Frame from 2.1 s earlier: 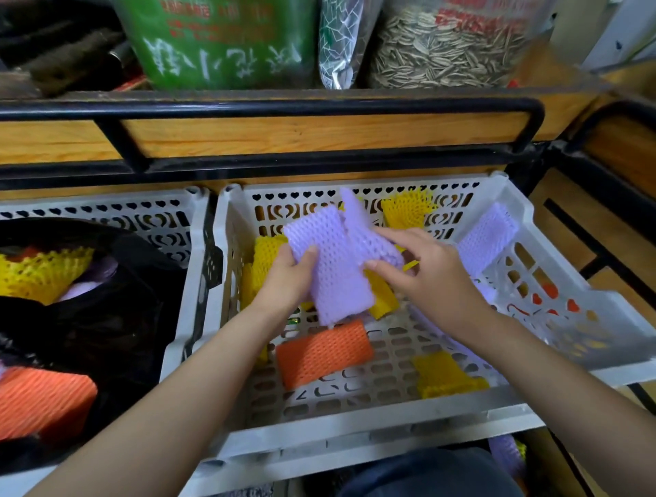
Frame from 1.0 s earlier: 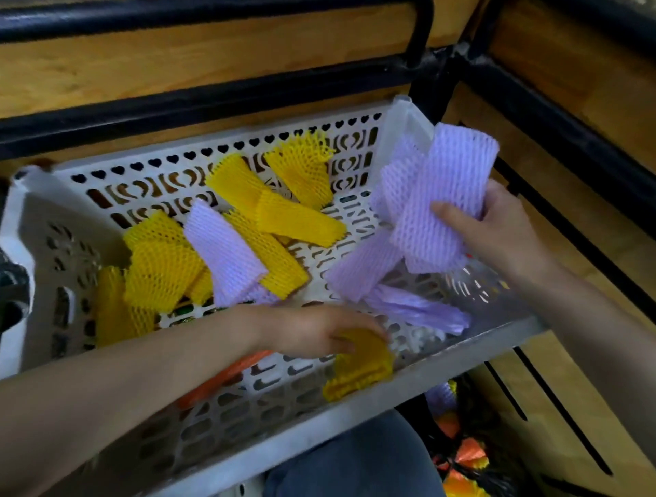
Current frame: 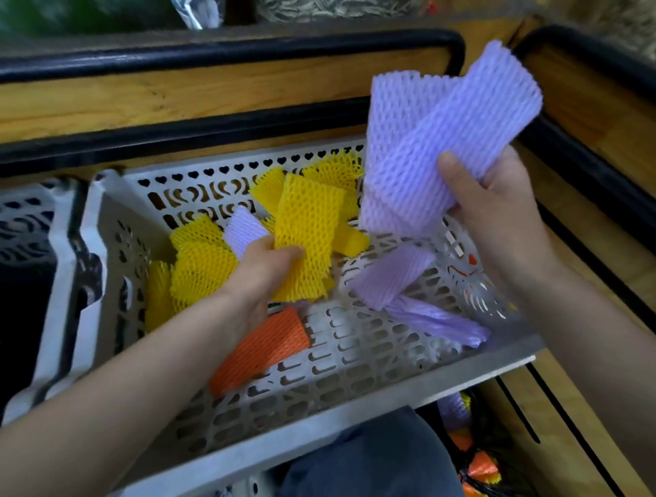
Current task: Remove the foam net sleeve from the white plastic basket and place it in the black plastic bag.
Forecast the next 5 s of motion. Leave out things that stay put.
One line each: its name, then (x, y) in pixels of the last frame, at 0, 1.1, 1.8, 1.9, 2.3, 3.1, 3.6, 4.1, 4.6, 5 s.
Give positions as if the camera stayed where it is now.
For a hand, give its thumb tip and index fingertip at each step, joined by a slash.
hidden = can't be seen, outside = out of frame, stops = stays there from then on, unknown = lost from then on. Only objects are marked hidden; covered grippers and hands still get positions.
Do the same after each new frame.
pale purple foam net sleeve: (400, 128) (265, 197) (240, 188) (243, 190) (285, 213) hidden hidden hidden hidden hidden
purple foam net sleeve: (456, 138) (310, 207) (287, 194) (290, 197) (318, 230) hidden hidden hidden outside outside
yellow foam net sleeve: (305, 236) (247, 219) (241, 144) (249, 145) (252, 196) hidden hidden outside outside outside
purple foam net sleeve: (392, 276) (392, 276) (383, 284) (381, 281) (375, 257) hidden hidden outside outside outside
creased purple foam net sleeve: (436, 321) (430, 326) (411, 291) (415, 292) (388, 288) hidden hidden hidden hidden hidden
black plastic bag: (20, 318) (20, 318) (20, 318) (20, 318) (20, 318) (20, 318) (20, 318) (20, 318) outside outside
left hand: (303, 238)/(303, 236) (310, 219)/(289, 202) (285, 209)/(260, 192) (290, 212)/(262, 196) (314, 244)/(279, 223) unknown
right hand: (442, 154)/(442, 139) (416, 321)/(413, 310) (389, 284)/(375, 260) (385, 281)/(388, 260) (350, 228)/(383, 210) unknown

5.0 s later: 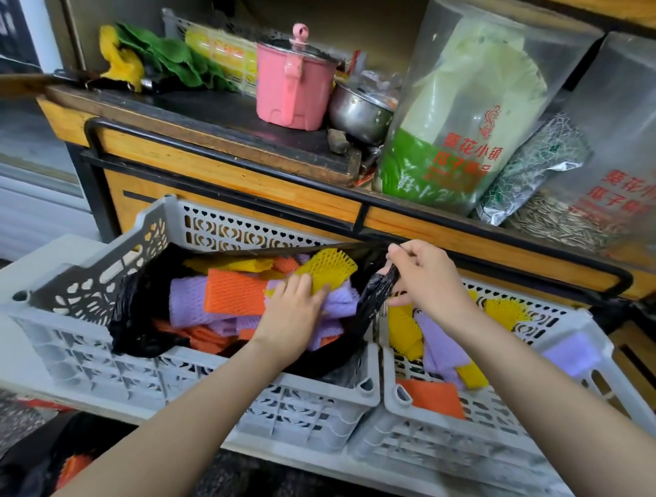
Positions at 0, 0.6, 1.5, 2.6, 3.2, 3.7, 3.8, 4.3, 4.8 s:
purple foam net sleeve: (336, 300) (340, 318) hidden hidden hidden hidden hidden hidden hidden
yellow foam net sleeve: (326, 270) (327, 285) (289, 285) stops
purple foam net sleeve: (326, 330) (318, 357) hidden hidden hidden hidden hidden hidden hidden
purple foam net sleeve: (441, 341) (441, 341) (451, 339) (463, 311) (440, 295) (443, 304) (453, 305) (433, 275) (421, 257)
yellow foam net sleeve: hidden hidden (485, 343) (483, 322) (454, 310) (452, 313) (461, 311) (442, 294) (434, 275)
yellow foam net sleeve: (470, 374) (470, 374) (470, 374) (470, 374) (474, 370) (482, 325) (482, 326) (465, 300) (461, 282)
orange foam net sleeve: (430, 398) (430, 398) (430, 398) (430, 398) (430, 398) (430, 398) (430, 398) (430, 398) (447, 353)
black plastic bag: (251, 307) (239, 305) (212, 319) stops
left hand: (312, 325)/(315, 302) (323, 341)/(322, 321) (462, 342)/(455, 320) (484, 303)/(470, 312) (454, 306)/(446, 292) (464, 308)/(449, 309) (481, 310)/(459, 310) (450, 293)/(437, 277) (447, 274)/(429, 254)
right hand: (389, 244)/(384, 259) (382, 264)/(383, 256) (495, 350)/(497, 335) (483, 319)/(485, 321) (464, 369)/(474, 354) (474, 323)/(482, 309) (469, 323)/(477, 309) (440, 384)/(428, 362) (458, 366)/(460, 357)

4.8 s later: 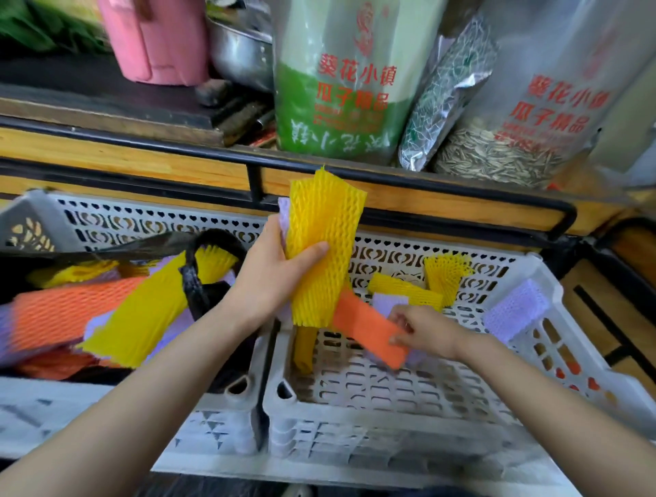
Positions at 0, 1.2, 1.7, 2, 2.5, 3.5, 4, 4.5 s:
purple foam net sleeve: (285, 220) outside (94, 324) (101, 250) (110, 300) (91, 286) (91, 286) hidden
yellow foam net sleeve: (305, 241) (43, 184) (119, 303) (119, 234) (122, 287) (85, 268) (85, 268) hidden
yellow foam net sleeve: (328, 246) outside (61, 298) (85, 226) (102, 277) (83, 250) (83, 250) hidden
orange foam net sleeve: (369, 326) outside outside outside (19, 273) outside hidden hidden
purple foam net sleeve: (390, 307) (390, 307) (390, 307) (390, 307) (390, 307) (390, 307) (390, 307) (393, 326)
black plastic bag: (118, 313) (118, 313) (240, 295) (231, 289) (228, 288) (153, 320) stops
left hand: (326, 237)/(308, 216) outside outside outside outside (244, 255)/(246, 243) (380, 315)/(372, 298) (388, 318)/(381, 312)
right hand: (386, 338)/(387, 328) outside (64, 323)/(21, 280) (95, 241)/(58, 198) (98, 272)/(75, 257) (359, 262)/(363, 247) (409, 340)/(418, 312) (418, 329)/(420, 322)

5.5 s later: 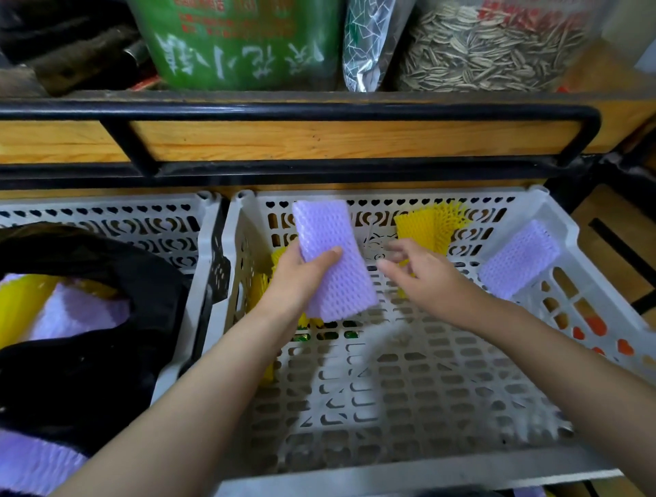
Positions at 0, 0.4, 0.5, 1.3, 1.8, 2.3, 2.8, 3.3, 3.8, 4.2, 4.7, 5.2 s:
purple foam net sleeve: (334, 258) (329, 256) (326, 256) (323, 248) (287, 214) (286, 213) (294, 218) (38, 83) hidden outside (7, 282) (57, 313)
purple foam net sleeve: (338, 262) (333, 260) (330, 260) hidden hidden hidden hidden outside hidden outside hidden hidden
yellow foam net sleeve: (415, 234) (407, 254) (398, 255) (362, 251) (323, 251) (324, 252) (335, 255) (150, 170) hidden outside (11, 369) (31, 372)
frayed yellow foam net sleeve: (447, 224) (447, 224) (447, 224) (406, 247) (385, 259) (382, 267) (390, 228) (265, 140) outside outside (118, 346) (119, 363)
black plastic bag: (77, 348) (77, 348) (77, 348) (77, 348) (77, 348) (77, 348) (77, 348) (77, 348) (77, 348) (105, 301) (86, 323) (81, 322)
left hand: (337, 247)/(329, 240) (332, 244)/(324, 237) (328, 243)/(319, 237) (333, 216)/(345, 228) (322, 220)/(302, 213) (321, 219)/(302, 216) (325, 231)/(306, 230) (197, 158)/(148, 134) unknown
right hand: (382, 260)/(392, 234) (397, 256)/(415, 251) (392, 253)/(404, 262) (361, 240)/(356, 240) (387, 268)/(392, 234) (389, 262)/(391, 258) (396, 235)/(404, 225) (191, 256)/(208, 181) outside outside/(20, 285) outside outside

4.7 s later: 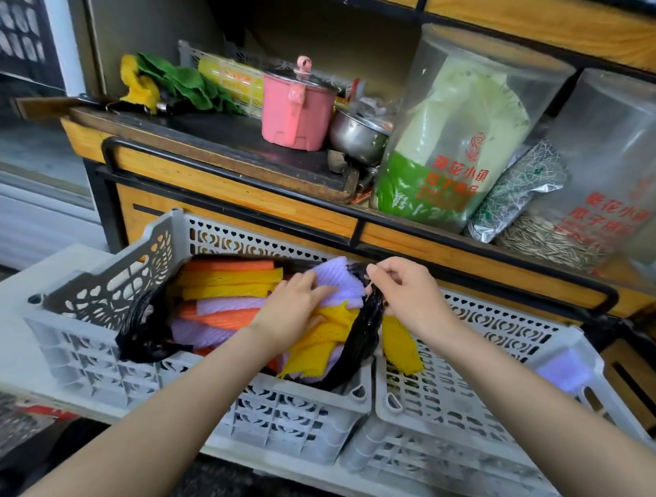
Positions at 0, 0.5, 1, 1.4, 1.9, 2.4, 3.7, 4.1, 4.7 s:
purple foam net sleeve: (336, 282) (337, 302) (344, 290) (332, 263) (322, 265) stops
yellow foam net sleeve: (330, 320) (325, 326) (343, 317) (330, 284) (339, 292) hidden hidden hidden hidden
frayed yellow foam net sleeve: (323, 333) (311, 345) (336, 332) (324, 291) (325, 302) (285, 285) stops
yellow foam net sleeve: (402, 346) (402, 346) (402, 346) (402, 346) (402, 346) (402, 346) (464, 301) (446, 276) (420, 267)
yellow foam net sleeve: hidden hidden hidden hidden hidden hidden (426, 321) (420, 292) (395, 275)
yellow foam net sleeve: (380, 334) (380, 334) (380, 334) (380, 334) (380, 334) (380, 334) (380, 334) (380, 334) (374, 374)
black plastic bag: (251, 318) (245, 315) (237, 310) (235, 313) (239, 312) (195, 310) stops
left hand: (328, 308)/(338, 276) (320, 315)/(337, 290) (345, 362)/(345, 285) (312, 298)/(329, 260) (314, 322)/(321, 300) (450, 296)/(458, 282) (430, 308)/(418, 300) (438, 288)/(423, 278) (411, 280)/(400, 263)
right hand: (367, 262)/(362, 282) (373, 255)/(368, 270) (396, 246)/(389, 258) (395, 246)/(388, 262) (388, 259)/(379, 269) (444, 339)/(446, 322) (476, 314)/(480, 310) (445, 323)/(443, 313) (371, 360)/(371, 356)

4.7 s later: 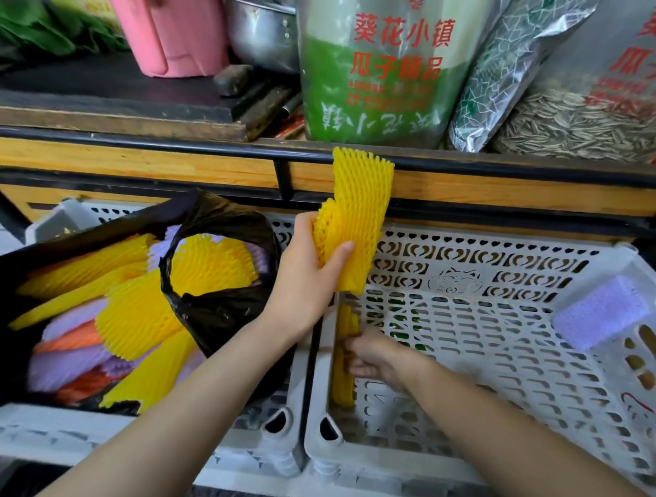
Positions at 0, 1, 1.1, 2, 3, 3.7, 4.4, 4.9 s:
yellow foam net sleeve: (361, 215) (486, 260) (487, 268) (472, 286) outside outside outside outside
yellow foam net sleeve: (329, 234) (458, 274) (460, 281) (448, 293) (102, 218) hidden hidden hidden
yellow foam net sleeve: (345, 356) (503, 289) (507, 295) (493, 308) (42, 213) outside outside outside
purple foam net sleeve: (600, 313) (600, 313) (600, 313) (561, 291) (138, 204) outside (24, 328) outside
black plastic bag: (144, 307) (144, 307) (144, 307) (144, 307) (144, 307) (144, 307) (264, 281) (260, 291)
left hand: (350, 238)/(330, 215) (496, 288)/(458, 257) (496, 293)/(458, 265) (482, 306)/(448, 283) (159, 242)/(103, 185) outside outside outside
right hand: (337, 341)/(337, 336) (533, 277)/(525, 260) (560, 284)/(567, 258) (563, 290)/(588, 295) (205, 325)/(201, 232) outside (88, 329)/(60, 285) outside

